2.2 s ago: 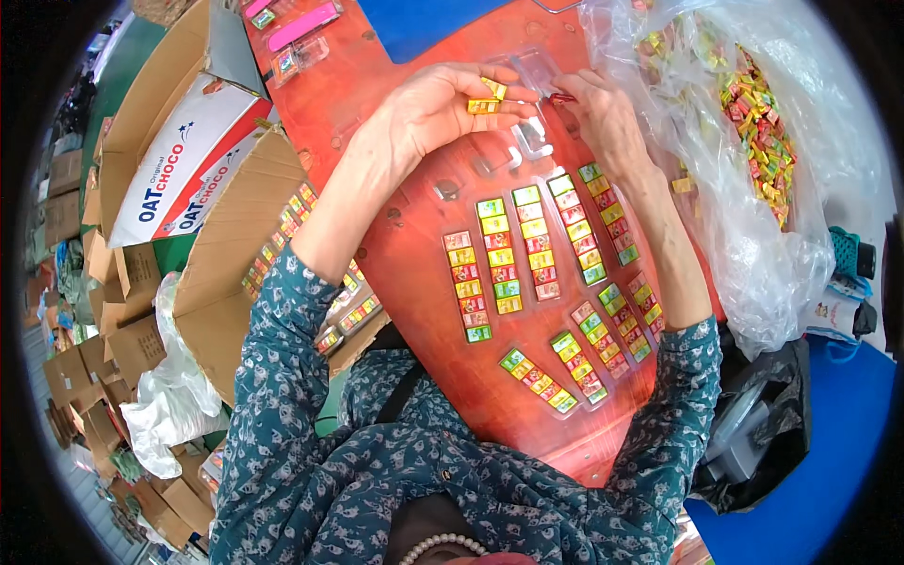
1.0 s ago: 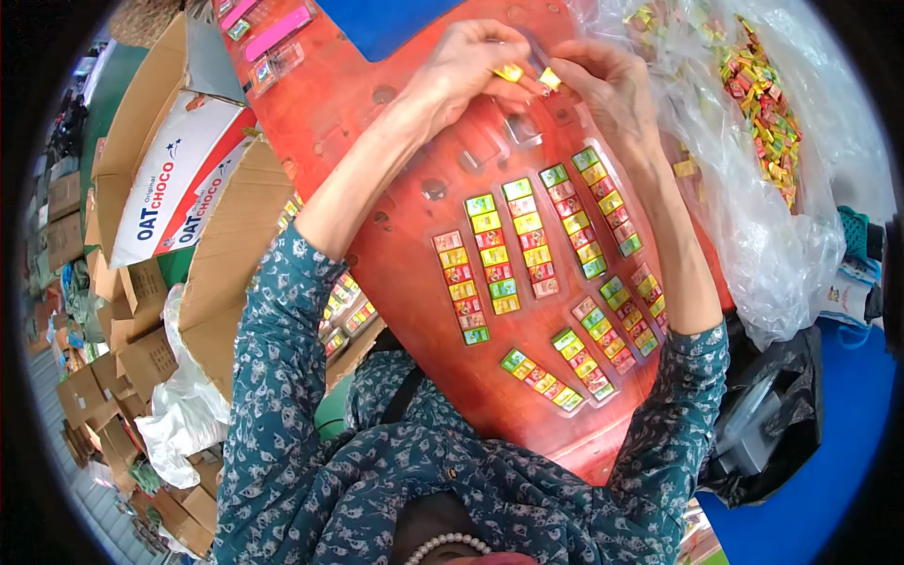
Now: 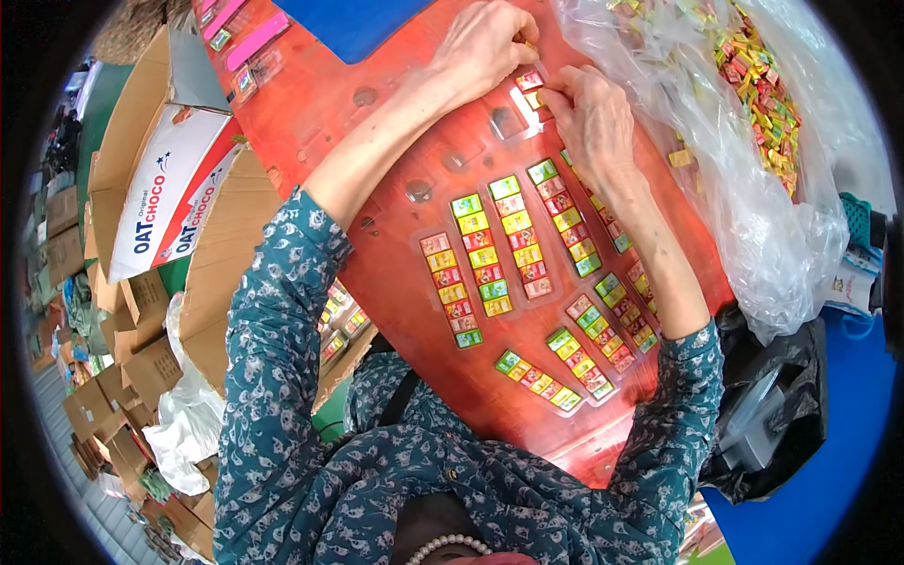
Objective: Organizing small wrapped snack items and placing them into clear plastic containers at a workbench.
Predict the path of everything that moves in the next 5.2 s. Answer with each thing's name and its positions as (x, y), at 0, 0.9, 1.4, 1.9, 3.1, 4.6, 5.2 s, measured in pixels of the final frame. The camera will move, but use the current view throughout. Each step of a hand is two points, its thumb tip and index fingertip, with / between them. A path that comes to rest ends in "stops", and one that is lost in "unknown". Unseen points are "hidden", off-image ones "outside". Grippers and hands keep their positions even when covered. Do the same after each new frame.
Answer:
handful of wrapped candies: hidden hidden hidden hidden hidden (768, 106) (755, 119)
left hand: (533, 41)/(533, 39) (500, 52)/(506, 42) (639, 66)/(631, 56) (715, 59)/(718, 46) (749, 56)/(736, 51) (748, 52)/(764, 68) (752, 51)/(761, 71)
right hand: (550, 95)/(555, 87) (537, 96)/(547, 89) (753, 82)/(756, 76) (734, 99)/(740, 96) (746, 77)/(748, 64) (802, 137)/(795, 119) (790, 140)/(787, 118)

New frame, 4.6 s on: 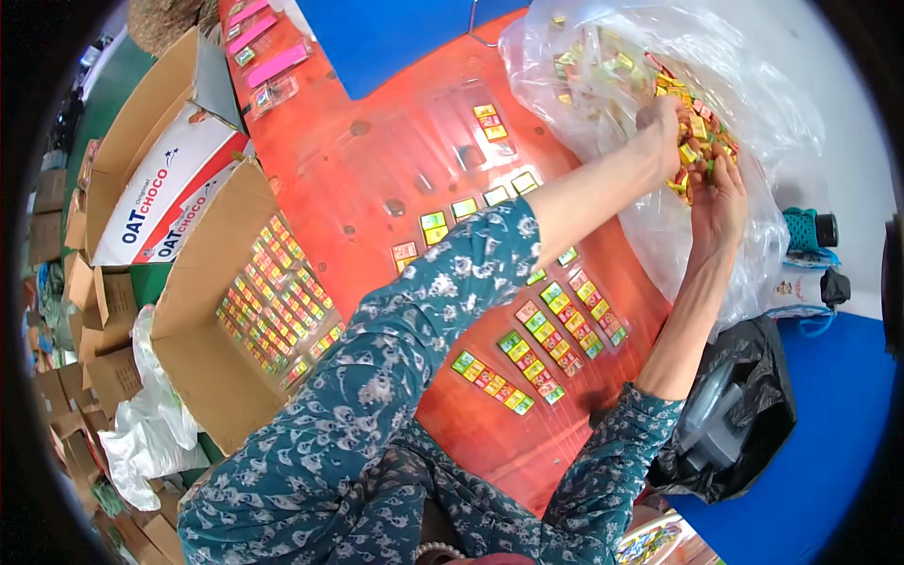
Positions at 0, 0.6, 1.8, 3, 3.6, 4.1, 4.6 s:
handful of wrapped candies: (689, 138) (666, 139) (423, 214) (422, 212) (423, 217) (435, 217) (438, 212)
green wrapped candy: hidden hidden (488, 200) (529, 149) hidden hidden (510, 154)
left hand: (670, 97)/(684, 108) (660, 87)/(667, 100) (412, 169)/(441, 181) (414, 175)/(434, 179) (427, 172)/(452, 189) (430, 168)/(464, 180) (430, 175)/(460, 187)
right hand: (719, 154)/(714, 142) (692, 143)/(690, 129) (467, 198)/(478, 185) (507, 154)/(525, 147) (455, 149)/(455, 157) (440, 164)/(439, 167) (446, 239)/(434, 224)

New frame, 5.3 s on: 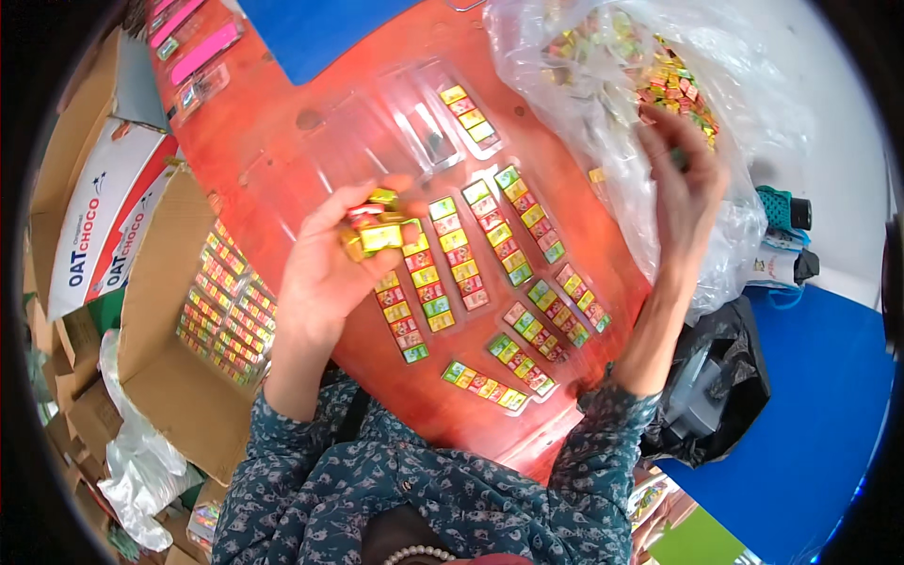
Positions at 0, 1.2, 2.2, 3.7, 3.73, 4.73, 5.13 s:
handful of wrapped candies: (376, 226) (281, 224) (270, 238) (349, 219) (351, 219) (353, 209) (341, 211)
left hand: (357, 186)/(400, 185) (276, 186)/(296, 182) (261, 200)/(281, 193) (345, 177)/(365, 185) (346, 176)/(367, 185) (341, 164)/(371, 166) (335, 169)/(363, 170)
right hand: (636, 136)/(638, 118) (662, 115)/(665, 112) (684, 120)/(681, 127) (451, 86)/(447, 81) (454, 87)/(449, 80) (462, 61)/(461, 63) (459, 90)/(454, 66)

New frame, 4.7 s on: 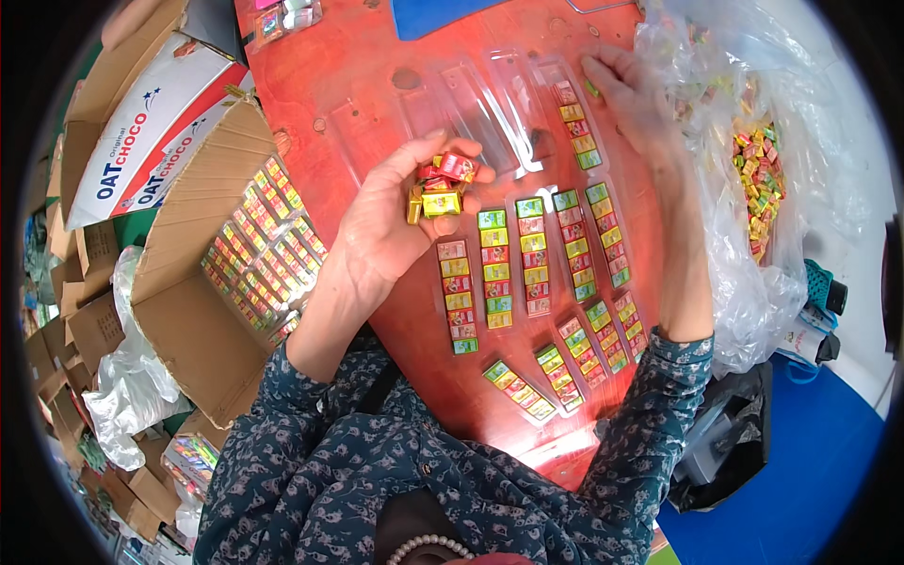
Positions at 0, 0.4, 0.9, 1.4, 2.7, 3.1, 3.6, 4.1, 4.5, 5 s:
clear plastic tray: (573, 116) (562, 115) (559, 91) (571, 105) (573, 120) (573, 120) (573, 120) (573, 120) (573, 120) (582, 126)
handful of wrapped candies: (439, 188) (425, 186) (431, 185) (427, 187) (414, 187) (415, 188) (425, 201) (418, 195) (466, 198) (456, 198)
red wrapped candy: hidden hidden hidden hidden hidden hidden hidden hidden (494, 179) (568, 112)
left hand: (437, 137)/(467, 147) (428, 140)/(457, 148) (426, 142)/(457, 148) (420, 145)/(452, 149) (410, 147)/(436, 151) (412, 145)/(440, 150) (432, 156)/(462, 163) (415, 149)/(454, 156) (454, 150)/(502, 158) (457, 156)/(503, 164)
right hand: (577, 61)/(571, 62) (562, 88)/(565, 63) (565, 89)/(556, 75) (571, 84)/(563, 68) (606, 117)/(605, 116) (654, 93)/(650, 69) (648, 97)/(644, 86) (634, 148)/(638, 138) (534, 168)/(529, 152) (572, 119)/(572, 106)

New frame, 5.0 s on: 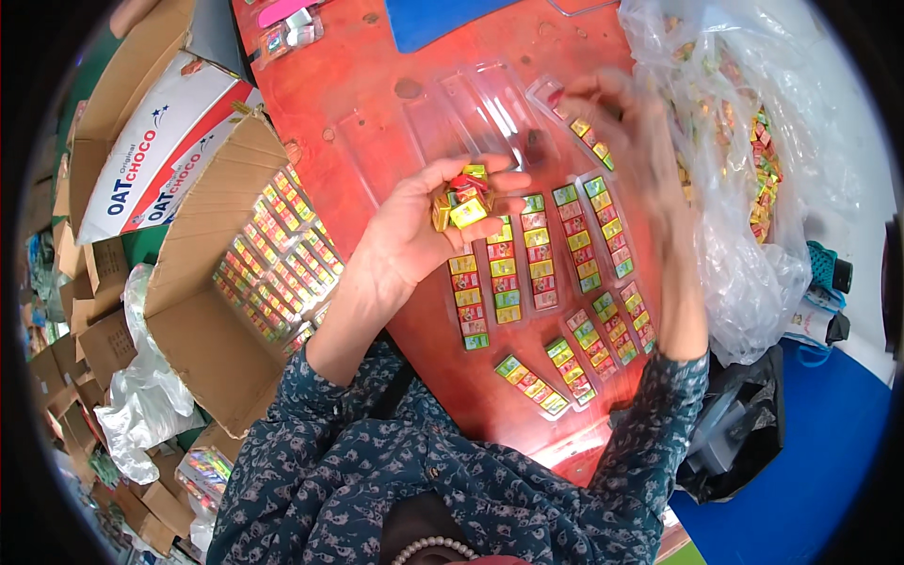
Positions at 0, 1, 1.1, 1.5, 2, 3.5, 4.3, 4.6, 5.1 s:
handful of wrapped candies: (462, 199) (459, 192) (459, 191) (457, 194) (456, 192) (529, 104) (479, 92) (473, 105) (478, 106)
green wrapped candy: hidden hidden hidden hidden hidden hidden (626, 152) (609, 116) (550, 78)
left hand: (461, 159)/(505, 165) (453, 151)/(494, 156) (456, 150)/(496, 152) (454, 155)/(493, 156) (452, 150)/(491, 156) (546, 70)/(554, 84) (492, 61)/(517, 75) (483, 70)/(513, 86) (487, 71)/(510, 85)
right hand: (567, 117)/(566, 105) (599, 120)/(597, 106) (597, 126)/(593, 113) (587, 112)/(575, 101) (600, 108)/(595, 97) (615, 200)/(614, 169) (628, 149)/(621, 125) (608, 119)/(607, 103) (556, 77)/(550, 65)

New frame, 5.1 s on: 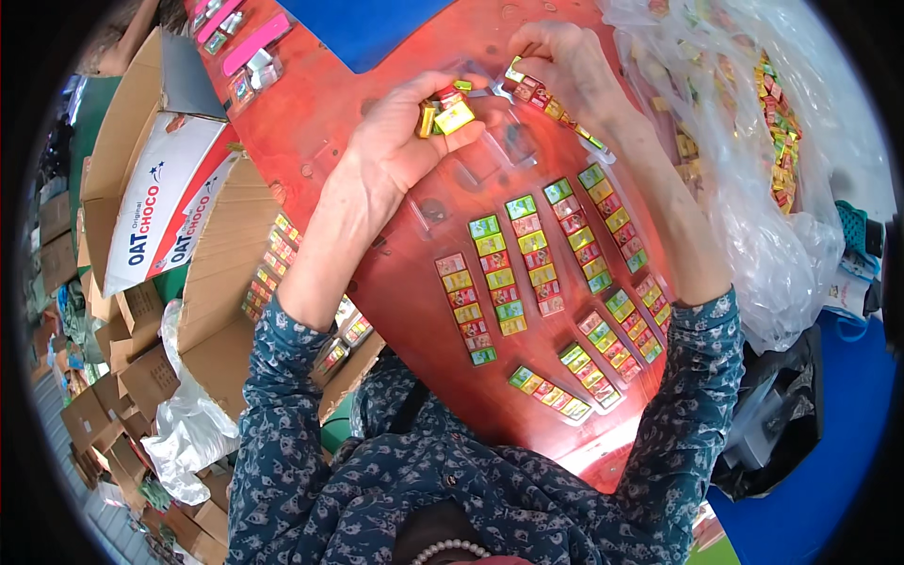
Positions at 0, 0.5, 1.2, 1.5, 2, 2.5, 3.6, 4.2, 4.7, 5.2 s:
clear plastic tray: (555, 110) (547, 111) (559, 112) (561, 111) (547, 111) (526, 113) stops
handful of wrapped candies: (446, 112) (457, 110) (484, 87) (487, 87) (472, 157) (381, 172) (416, 179) (427, 109) (438, 127) (420, 109)
green wrapped candy: (517, 65) (512, 84) stops
yellow wrapped candy: hidden hidden hidden hidden hidden (532, 92) (474, 107) stops
red wrapped candy: hidden hidden hidden hidden hidden hidden (460, 145) (487, 120) stops
yellow wrapped candy: hidden hidden hidden hidden hidden hidden hidden hidden (454, 132) (515, 135)
left hand: (445, 74)/(477, 82) (455, 70)/(484, 80) (488, 49)/(509, 61) (489, 51)/(510, 61) (463, 100)/(511, 122) (379, 133)/(421, 128) (418, 142)/(453, 138) (417, 76)/(452, 80) (429, 85)/(451, 87) (432, 79)/(452, 75)
right hand: (528, 62)/(519, 49) (526, 69)/(520, 57) (627, 151)/(625, 140) (612, 146)/(610, 134) (501, 122)/(499, 104) (544, 82)/(543, 79) (466, 139)/(467, 132) (499, 117)/(505, 111) (456, 114)/(453, 99) (526, 122)/(525, 115)

